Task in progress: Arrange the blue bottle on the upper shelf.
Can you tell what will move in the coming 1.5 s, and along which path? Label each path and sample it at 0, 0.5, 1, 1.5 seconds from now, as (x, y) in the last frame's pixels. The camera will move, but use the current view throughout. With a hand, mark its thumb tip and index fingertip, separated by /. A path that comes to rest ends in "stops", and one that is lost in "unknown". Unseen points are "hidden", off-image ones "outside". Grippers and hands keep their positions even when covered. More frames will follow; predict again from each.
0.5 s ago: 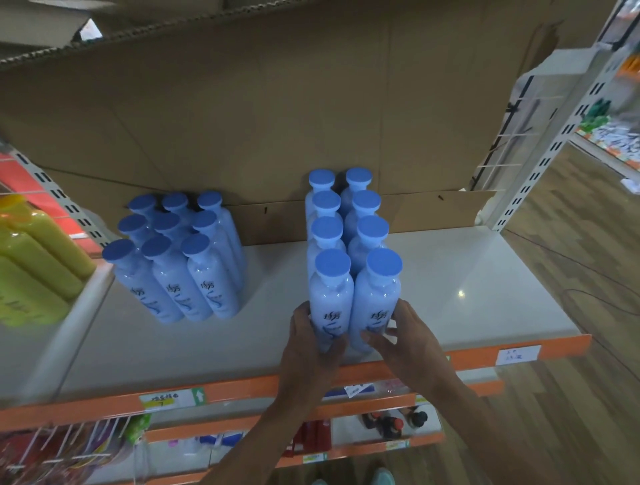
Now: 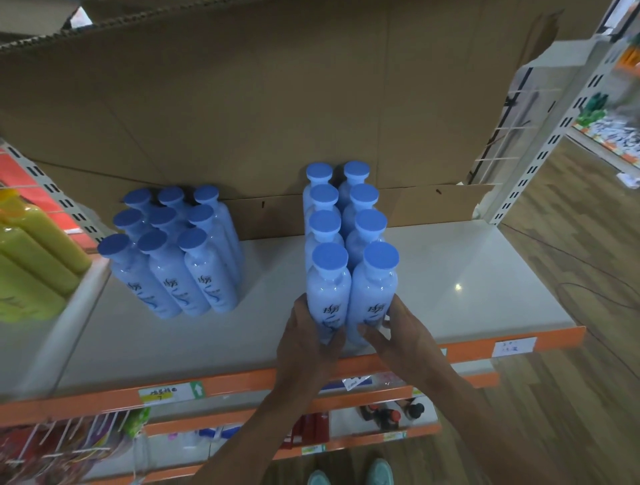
left hand: (348, 326)/(319, 300) (344, 333)/(320, 301) (341, 335)/(318, 308) (330, 352)/(293, 311)
right hand: (359, 327)/(369, 293) (356, 335)/(367, 303) (356, 333)/(371, 310) (379, 351)/(383, 312)

